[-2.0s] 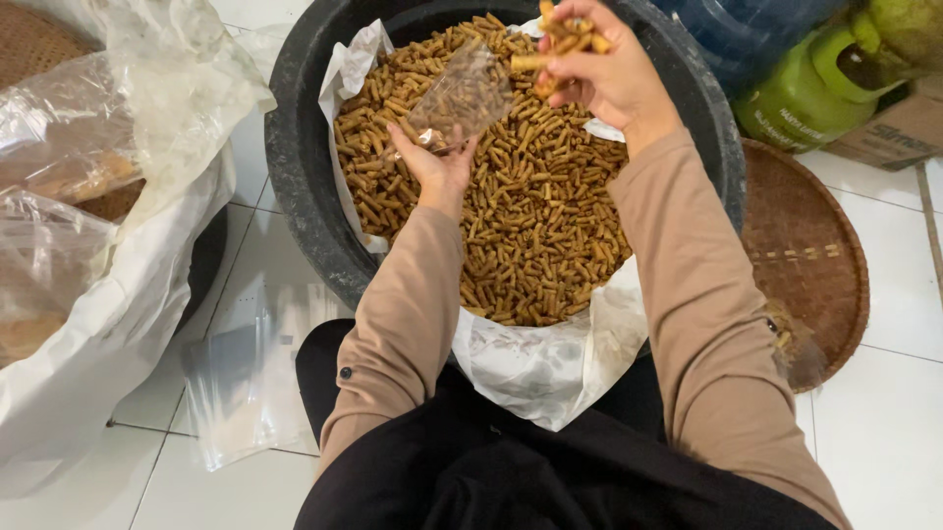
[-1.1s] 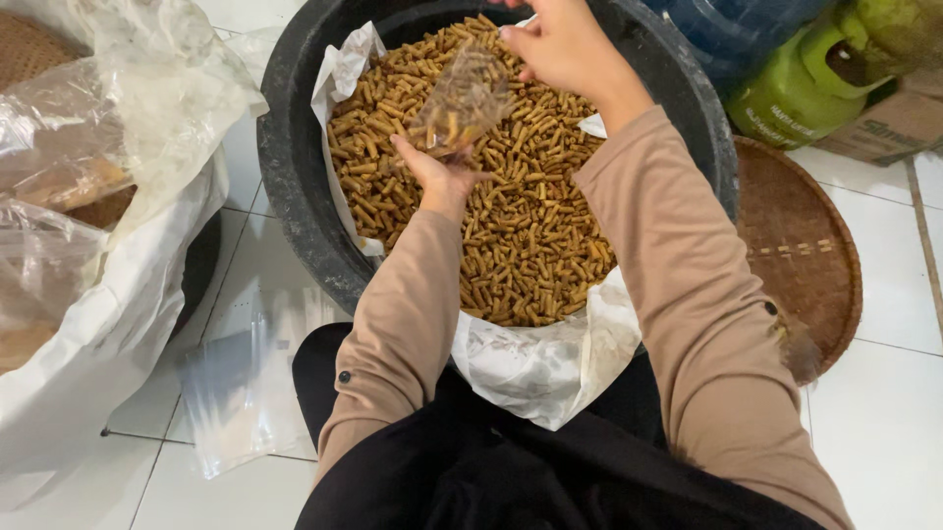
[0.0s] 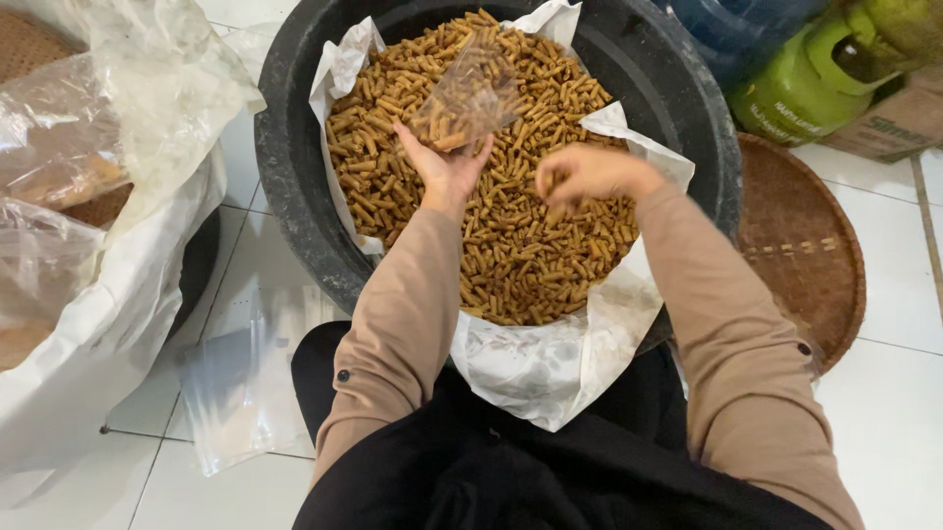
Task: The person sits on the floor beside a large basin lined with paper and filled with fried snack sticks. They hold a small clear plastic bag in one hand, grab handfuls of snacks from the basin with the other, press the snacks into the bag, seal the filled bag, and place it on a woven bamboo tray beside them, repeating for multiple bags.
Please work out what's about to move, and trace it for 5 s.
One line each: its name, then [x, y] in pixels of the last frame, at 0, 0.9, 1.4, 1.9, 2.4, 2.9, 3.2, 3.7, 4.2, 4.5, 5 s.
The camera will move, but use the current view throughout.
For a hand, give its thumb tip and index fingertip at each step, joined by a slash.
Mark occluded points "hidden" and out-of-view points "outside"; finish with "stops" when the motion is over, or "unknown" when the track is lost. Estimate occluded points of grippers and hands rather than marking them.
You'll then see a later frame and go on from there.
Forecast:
clear plastic snack bag: [466, 100] [483, 118] [559, 151] [862, 242] [776, 327] [782, 334] stops
clear plastic snack bag: hidden hidden hidden hidden hidden hidden hidden [251, 333] [445, 101] [563, 108] [538, 159]
left hand: [394, 125]/[437, 114] [397, 116]/[439, 101] [543, 142]/[548, 142] [528, 254]/[515, 217] [525, 254]/[504, 227] [443, 232]/[439, 192] [279, 316]/[221, 316] [242, 346]/[227, 343] [430, 178]/[382, 145] [536, 62]/[547, 74] [521, 129]/[524, 122]
right hand: [555, 203]/[551, 198] [542, 103]/[532, 91] [586, 220]/[580, 157] [834, 265]/[866, 231] [756, 338]/[761, 316] [586, 255]/[572, 213] [520, 263]/[512, 238] [520, 259]/[513, 235] [522, 247]/[513, 223] [551, 211]/[537, 182] [570, 167]/[574, 144]

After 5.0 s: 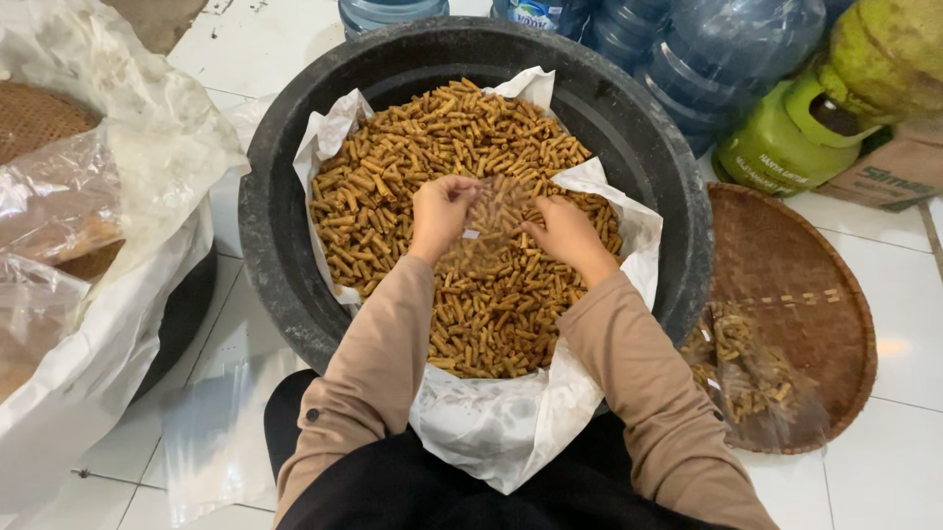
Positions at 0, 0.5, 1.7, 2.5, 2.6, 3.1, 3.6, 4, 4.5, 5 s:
clear plastic snack bag: [494, 218] [493, 198] [470, 169] [400, 172] [411, 171] [458, 155] [440, 152] [420, 151] [420, 162] [420, 159]
handful of fried snack sticks: hidden hidden hidden hidden hidden hidden hidden [494, 295] [444, 138] hidden
left hand: [475, 190]/[479, 184] [492, 208]/[470, 195] [481, 191]/[424, 156] [372, 137]/[319, 126] [367, 139]/[328, 139] [398, 126]/[386, 154] [368, 137]/[383, 160] [351, 161]/[397, 172] [355, 172]/[402, 158] [348, 172]/[394, 154]
right hand: [525, 226]/[531, 204] [521, 201]/[507, 187] [482, 227]/[472, 183] [460, 251]/[456, 220] [459, 259]/[463, 226] [449, 299]/[450, 268] [467, 362]/[451, 360] [492, 311]/[477, 300] [432, 117]/[428, 108] [485, 288]/[494, 263]

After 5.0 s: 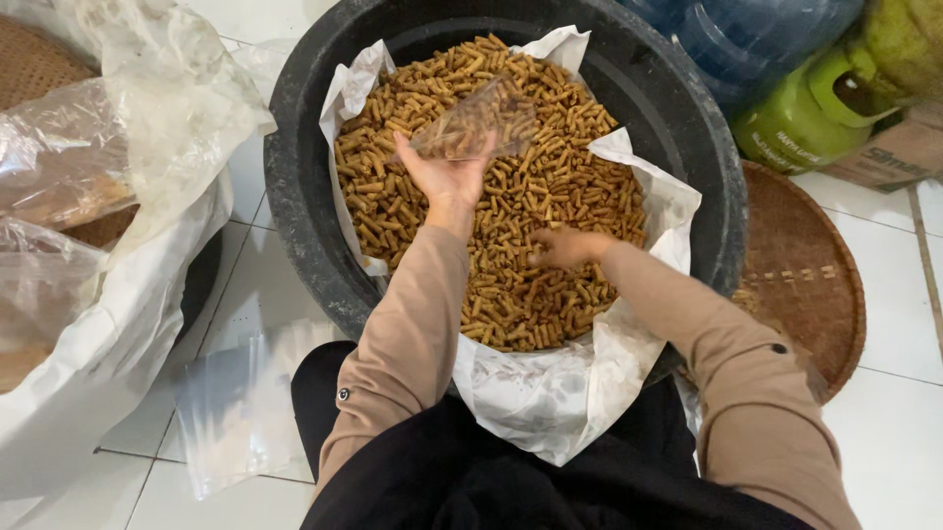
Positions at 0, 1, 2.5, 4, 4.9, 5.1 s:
clear plastic snack bag: [469, 125] [473, 133] [561, 157] [804, 351] stops
left hand: [395, 136]/[437, 118] [395, 150]/[432, 137] [536, 159]/[548, 159] [540, 221]/[532, 199] [262, 344]/[245, 345] [289, 378]/[207, 378]
right hand: [525, 263]/[528, 236] [542, 328]/[514, 308] [592, 198]/[590, 139] [727, 329]/[726, 323] [567, 286]/[557, 251] [503, 324]/[485, 270]

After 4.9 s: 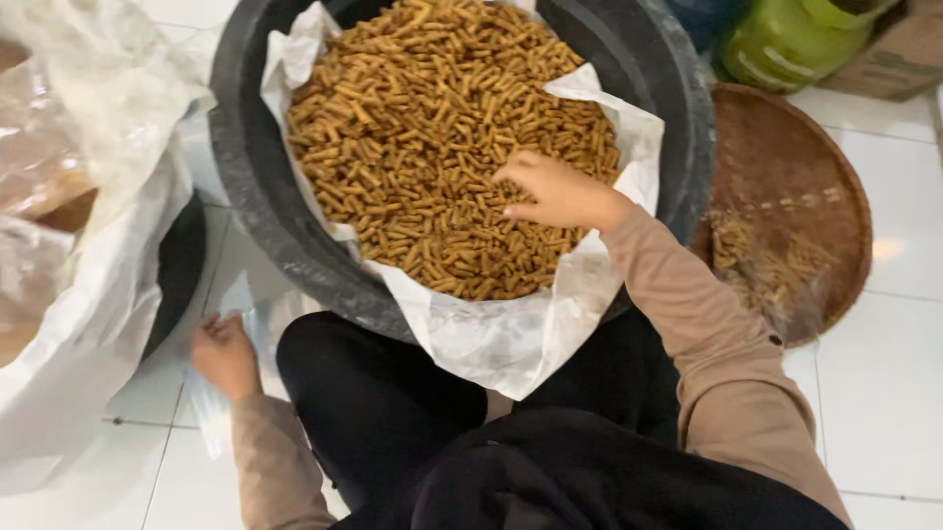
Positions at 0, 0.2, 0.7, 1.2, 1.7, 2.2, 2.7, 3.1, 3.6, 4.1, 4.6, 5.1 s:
clear plastic snack bag: hidden hidden [190, 304] [442, 65] [478, 73] [458, 130] [406, 76] [518, 95] [320, 53] [337, 26] [342, 36] [351, 33]
left hand: [232, 307]/[218, 309] [273, 341]/[195, 346] [193, 334]/[188, 330] outside [473, 101]/[453, 97] [483, 100]/[457, 108] [383, 75]/[352, 66] [497, 93]/[508, 79] [222, 40]/[217, 53] [249, 59]/[294, 48] [250, 65]/[304, 52] [269, 80]/[315, 70]
right hand: [509, 217]/[498, 184] [464, 268]/[447, 218] [475, 233]/[461, 197] [501, 161]/[500, 120] [542, 72]/[535, 53] [478, 150]/[467, 132] [455, 161]/[444, 106] [487, 93]/[505, 22] [421, 73]/[408, 51] [325, 83]/[335, 42] [321, 57]/[305, 41] [346, 76]/[351, 53]

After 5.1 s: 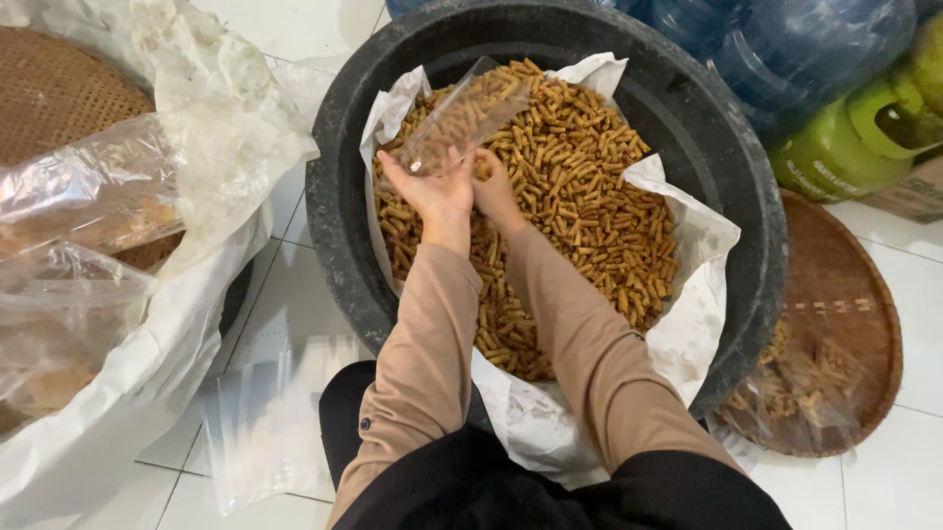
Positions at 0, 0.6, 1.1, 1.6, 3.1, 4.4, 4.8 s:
clear plastic snack bag: [463, 118] [488, 136] [490, 131] [465, 116] [529, 162] [823, 375] [833, 373]
handful of fried snack sticks: [479, 168] [553, 55] [490, 140] hidden hidden hidden hidden
left hand: [379, 155]/[413, 142] [411, 172]/[453, 151] [416, 169]/[456, 145] [394, 168]/[435, 128] [445, 187]/[481, 163] [526, 295]/[510, 265] [527, 295]/[509, 265]
right hand: [449, 156]/[457, 135] [568, 41]/[546, 11] [582, 28]/[516, 51] [446, 182]/[445, 163] [644, 95]/[653, 86] [845, 376]/[869, 353] [820, 397]/[835, 377]

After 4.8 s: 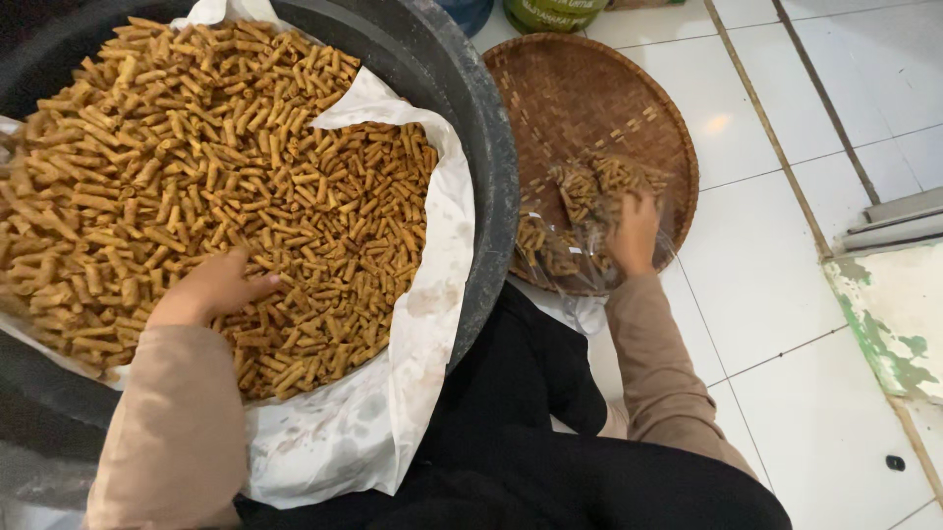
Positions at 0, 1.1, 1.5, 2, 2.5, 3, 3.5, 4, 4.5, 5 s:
clear plastic snack bag: hidden hidden hidden outside outside [186, 177] [192, 167] [115, 198] [118, 168] [253, 140]
left hand: [277, 283]/[250, 258] [147, 326]/[98, 263] [33, 498]/outside outside outside [145, 142]/[142, 174] [231, 174]/[167, 174] [193, 186]/[159, 193] [285, 228]/[230, 202] [238, 164]/[246, 134]
right hand: [612, 221]/[616, 197] [591, 239]/[597, 199] [328, 267]/[294, 229] [304, 284]/[279, 259] [291, 264]/[270, 237] [267, 173]/[262, 147] [235, 154]/[201, 136] [211, 218]/[178, 204] [233, 223]/[201, 216] [214, 161]/[181, 75]

